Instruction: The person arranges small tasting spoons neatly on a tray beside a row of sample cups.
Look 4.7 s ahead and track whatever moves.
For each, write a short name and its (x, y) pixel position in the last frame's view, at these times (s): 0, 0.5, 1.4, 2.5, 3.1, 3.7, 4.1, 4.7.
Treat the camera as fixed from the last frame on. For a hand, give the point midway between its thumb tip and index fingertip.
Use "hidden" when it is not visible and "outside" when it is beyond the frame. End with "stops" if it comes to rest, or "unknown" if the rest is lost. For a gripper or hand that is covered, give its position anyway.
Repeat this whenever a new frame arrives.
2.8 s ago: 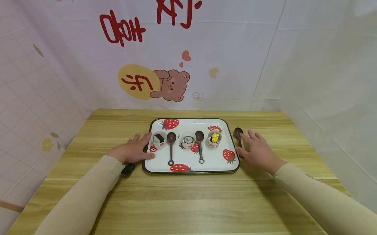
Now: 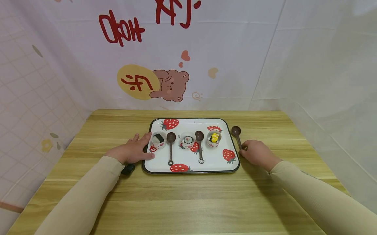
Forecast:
small brown spoon: (238, 138) (236, 138) (236, 135) (232, 132) (229, 135) (228, 138) (226, 139) (225, 142)
right hand: (243, 153) (243, 152) (242, 150) (239, 149) (234, 152) (231, 156) (229, 158) (228, 159)

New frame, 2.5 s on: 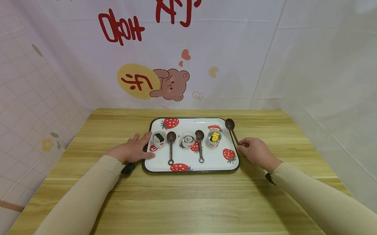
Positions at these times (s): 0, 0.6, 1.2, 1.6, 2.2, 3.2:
small brown spoon: (233, 132) (230, 135) (228, 137) (227, 139) (225, 141) (224, 142)
right hand: (239, 148) (234, 151) (231, 156) (230, 158) stops

